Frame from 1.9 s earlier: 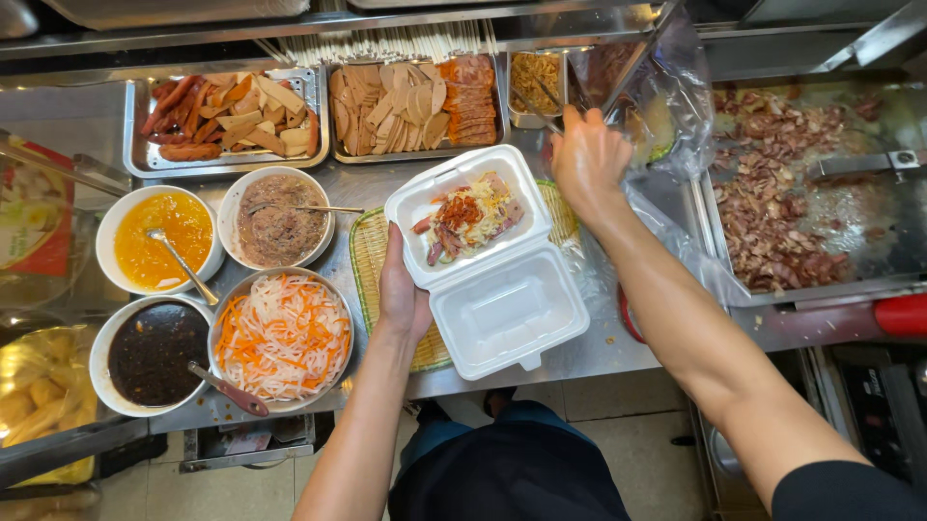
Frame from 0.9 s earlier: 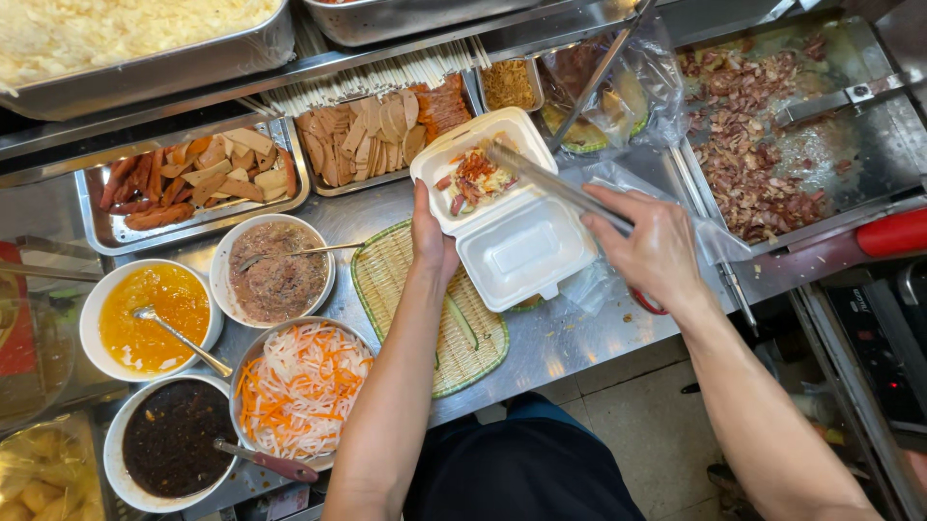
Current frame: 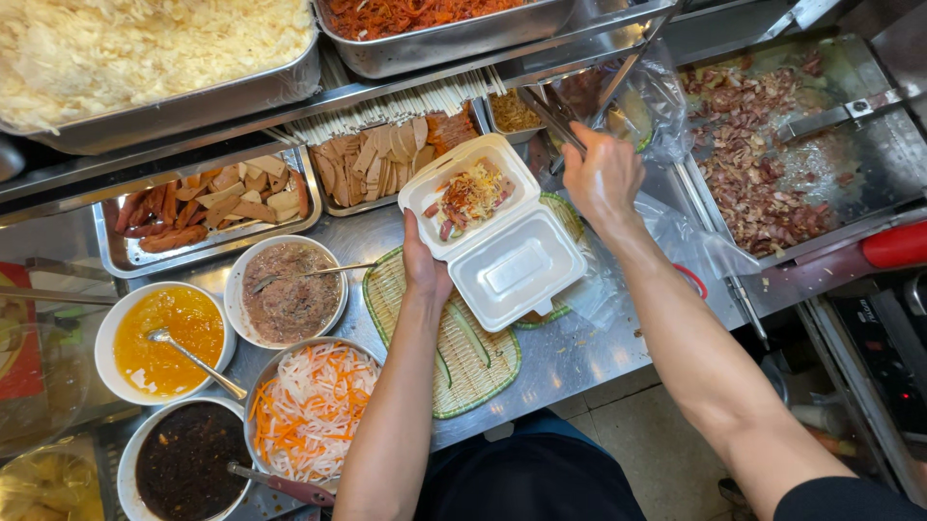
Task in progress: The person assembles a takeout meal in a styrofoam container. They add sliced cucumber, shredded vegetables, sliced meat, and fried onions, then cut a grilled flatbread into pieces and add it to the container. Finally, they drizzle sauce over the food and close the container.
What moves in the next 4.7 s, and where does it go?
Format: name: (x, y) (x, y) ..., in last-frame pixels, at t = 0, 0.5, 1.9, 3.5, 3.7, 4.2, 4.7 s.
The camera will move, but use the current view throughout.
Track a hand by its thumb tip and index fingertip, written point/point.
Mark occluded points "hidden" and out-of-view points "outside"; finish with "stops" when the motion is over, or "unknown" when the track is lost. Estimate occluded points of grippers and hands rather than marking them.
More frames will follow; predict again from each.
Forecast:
white styrofoam clamshell container: (492, 232) (546, 250) (655, 252) (644, 263) stops
metal tongs: (556, 117) (607, 254) (789, 173) hidden (775, 209) stops
clear plastic jar of fried onions: hidden hidden hidden (241, 252) (496, 316) (588, 390) (588, 378)
pale pink jar lid: hidden hidden hidden hidden (573, 261) (727, 413) (635, 334)
left hand: (408, 211)/(441, 199) (465, 216)/(496, 210) (606, 216)/(572, 216) (298, 308)/(297, 256) (477, 368)/(449, 319) (529, 385)/(584, 363) (509, 375)/(565, 349)
right hand: (567, 150)/(576, 124) (639, 284)/(641, 248) (759, 175)/(774, 157) (278, 243)/(332, 107) (546, 292)/(561, 218) (717, 487)/(683, 377) (653, 327)/(621, 308)

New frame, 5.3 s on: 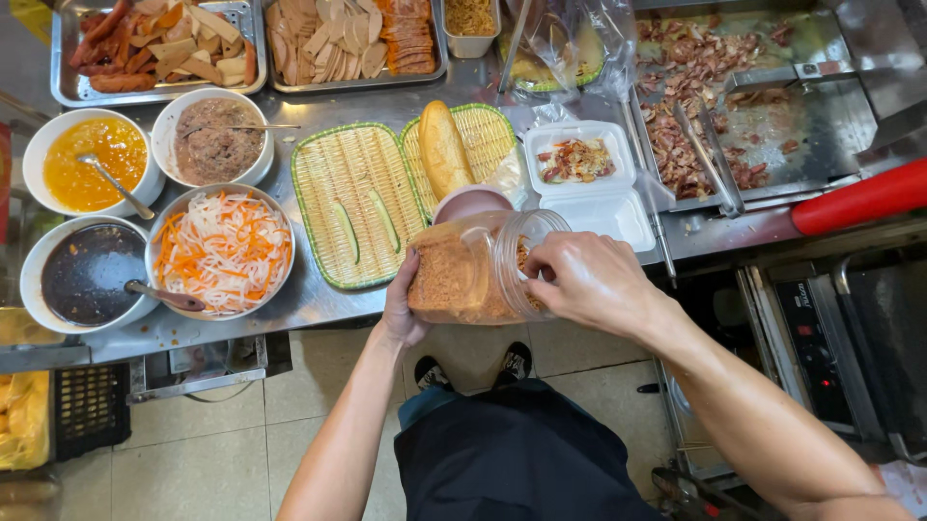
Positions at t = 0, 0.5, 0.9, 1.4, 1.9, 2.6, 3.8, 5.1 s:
clear plastic jar of fried onions: (482, 269) (498, 222) (515, 198) (510, 189) (511, 180) (512, 177) hidden hidden
small white plastic spoon: (545, 256) (550, 231) (587, 165) (622, 126) (649, 101) (503, 170) hidden hidden
left hand: (414, 253)/(440, 239) (427, 210)/(466, 204) (442, 206)/(484, 194) (449, 208)/(476, 193) (453, 202)/(481, 187) (408, 196)/(495, 165) outside (575, 214)/(584, 201)
right hand: (533, 277)/(537, 272) (568, 229)/(566, 225) (618, 154)/(616, 160) (641, 125)/(641, 126) (666, 127)/(665, 122) (546, 98)/(486, 128) unknown

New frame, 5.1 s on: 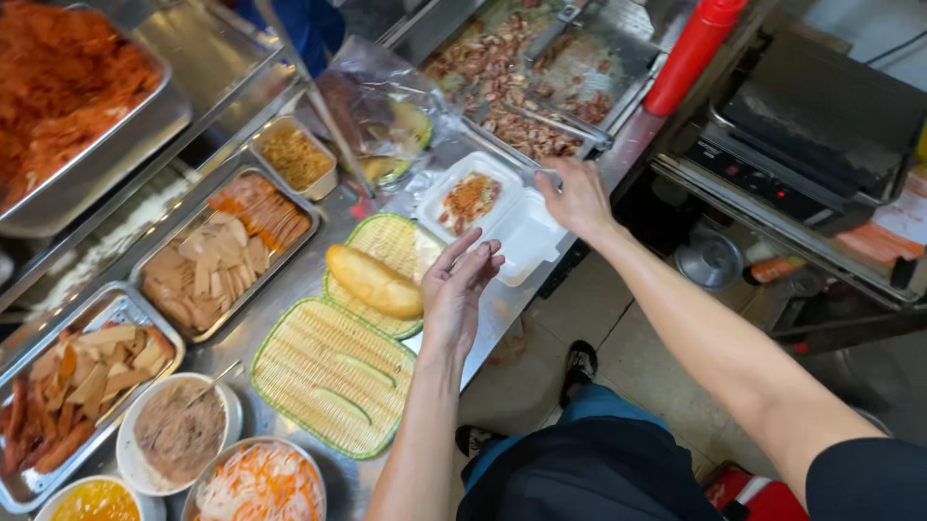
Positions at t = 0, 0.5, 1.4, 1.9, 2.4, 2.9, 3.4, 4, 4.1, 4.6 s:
metal tongs: (558, 127) (555, 95) (790, 232) (782, 191) (778, 162) (795, 272) (801, 230) (549, 141) (510, 166) (391, 292)
sandwich press lid with handle: (818, 116) (818, 116) (818, 142) (822, 136) (827, 129) (832, 121) (814, 144) stops
ridged grilled flatbread: hidden hidden hidden (832, 103) (831, 101) (837, 166) (839, 113) (552, 41) (503, 71) (347, 231)
left hand: (479, 250)/(481, 232) (594, 166)/(597, 166) (731, 178)/(730, 158) (819, 63)/(814, 44) (823, 43)/(816, 32) (746, 130)/(740, 130) (715, 178)/(711, 166) (577, 158)/(558, 153) (532, 187)/(520, 181) (403, 316)/(408, 304)
right hand: (537, 176)/(540, 160) (579, 120)/(591, 105) (802, 257)/(787, 255) (785, 211)/(774, 213) (777, 173)/(779, 178) (814, 294)/(800, 290) (840, 261)/(817, 253) (604, 168)/(595, 146) (576, 188)/(565, 166) (504, 223)/(494, 217)

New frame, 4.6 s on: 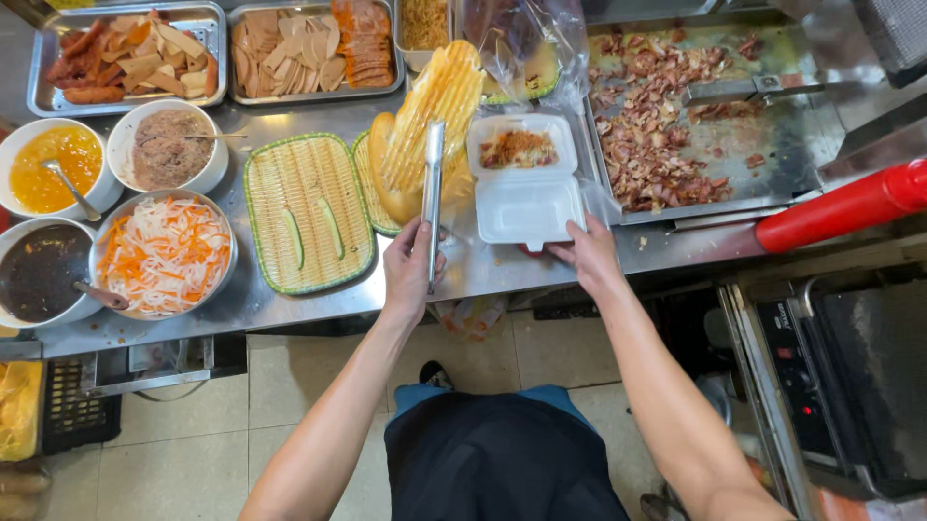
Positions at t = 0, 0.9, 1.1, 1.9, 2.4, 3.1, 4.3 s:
metal tongs: (433, 203) (503, 193) (508, 191) (508, 190) (484, 178) (477, 195) (476, 150)
ridged grilled flatbread: (432, 119) (506, 113) (512, 108) (544, 108) (545, 96) (582, 145) (539, 138)
red-handled scissors: (533, 250) (536, 261) (543, 260) (665, 321) (628, 282) (717, 224) (560, 226)
empty clear plastic bag: (597, 200) (597, 200) (597, 200) (597, 200) (614, 264) hidden hidden
left hand: (427, 227)/(439, 222) (490, 218)/(500, 208) (498, 215)/(507, 207) (494, 212)/(501, 207) (463, 198)/(472, 198) (444, 199)/(452, 198) (461, 159)/(469, 174)
right hand: (568, 223)/(564, 212) (543, 279)/(562, 249) (546, 272)/(568, 244) (668, 352)/(667, 316) (645, 311)/(635, 280) (737, 252)/(703, 236) (564, 237)/(562, 251)

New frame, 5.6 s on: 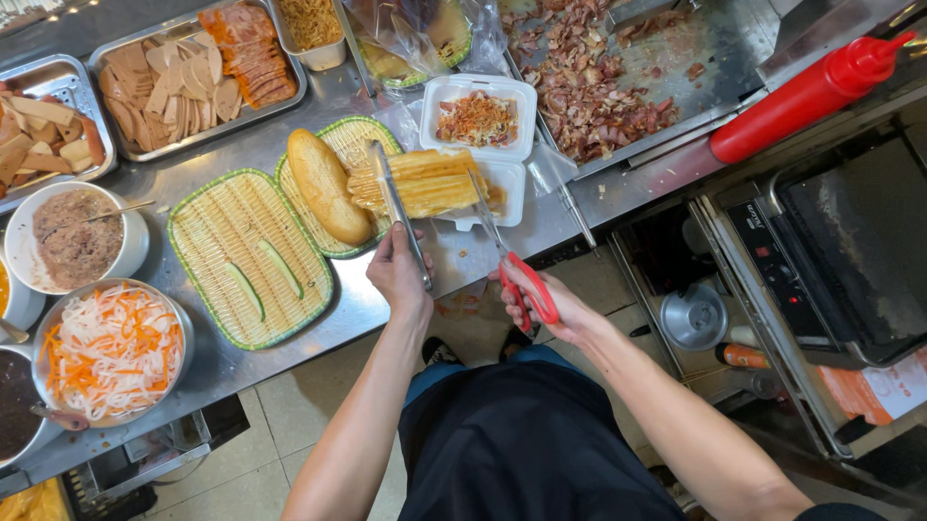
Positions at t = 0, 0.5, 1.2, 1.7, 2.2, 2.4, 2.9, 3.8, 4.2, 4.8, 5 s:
metal tongs: (400, 211) (411, 219) (424, 217) (408, 196) (429, 210) (417, 208) (415, 195) (392, 186) (405, 186) (431, 217) (423, 211)
ridged grilled flatbread: (417, 182) (434, 193) (442, 191) (414, 166) (436, 184) (424, 182) (447, 191) (426, 174) (437, 158) (464, 191) (450, 186)
red-handled scissors: (505, 255) (505, 242) (501, 237) (495, 243) (487, 229) (492, 235) (525, 245) (519, 261) (508, 269) (502, 235) (508, 241)
left hand: (400, 226)/(413, 226) (409, 230)/(420, 229) (422, 231)/(431, 228) (407, 208)/(422, 209) (427, 222)/(436, 220) (415, 220)/(424, 218) (407, 206)/(418, 207) (389, 195)/(403, 199) (404, 196)/(418, 199) (428, 229)/(435, 227) (418, 221)/(427, 220)
right hand: (509, 259)/(494, 277) (503, 248)/(492, 266) (497, 244)/(486, 264) (498, 244)/(479, 266) (482, 238)/(473, 258) (489, 243)/(482, 264) (524, 257)/(514, 269) (518, 275)/(508, 283) (511, 278)/(499, 288) (500, 245)/(489, 266) (506, 251)/(496, 273)

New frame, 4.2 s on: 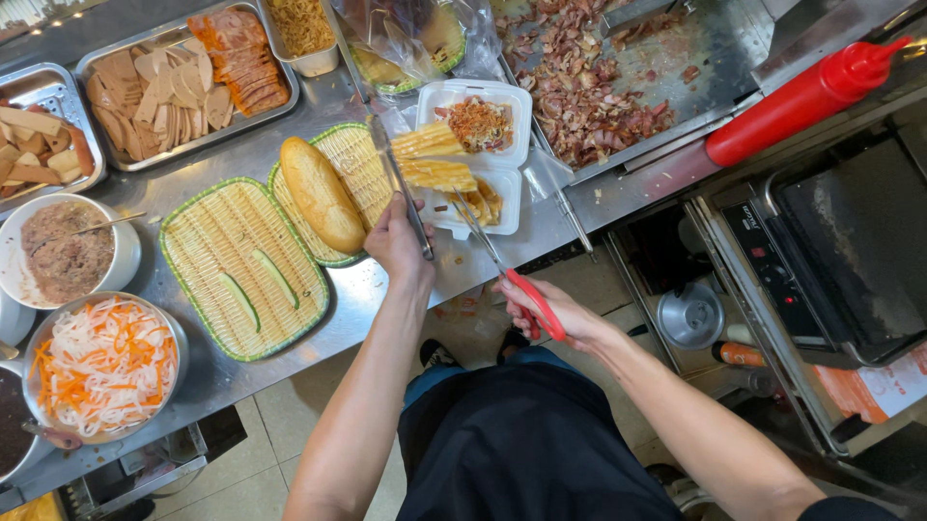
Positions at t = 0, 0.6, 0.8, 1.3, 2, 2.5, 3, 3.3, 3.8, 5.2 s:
metal tongs: (400, 185) (426, 216) (418, 210) (424, 207) (436, 212) (441, 216) (445, 213) (430, 230) (419, 237) (598, 113)
ridged grilled flatbread: (432, 158) (459, 190) (445, 185) (449, 179) (456, 185) (461, 188) (460, 188) (476, 190) stops
red-handled scissors: (504, 269) (498, 235) (503, 241) (498, 245) (488, 245) (491, 243) (482, 250) (483, 244) (473, 236) (630, 116)
left hand: (398, 196)/(413, 199) (423, 229)/(430, 226) (413, 221)/(422, 220) (421, 218)/(429, 216) (428, 223)/(439, 224) (441, 229)/(448, 227) (441, 226)/(452, 227) (429, 245)/(442, 252) (413, 256)/(414, 256) (599, 134)/(580, 142)
right hand: (507, 279)/(494, 288) (496, 245)/(485, 266) (502, 252)/(492, 273) (494, 252)/(484, 273) (494, 256)/(482, 279) (488, 251)/(484, 274) (481, 256)/(471, 278) (478, 252)/(475, 274) (463, 244)/(467, 266) (631, 139)/(646, 127)

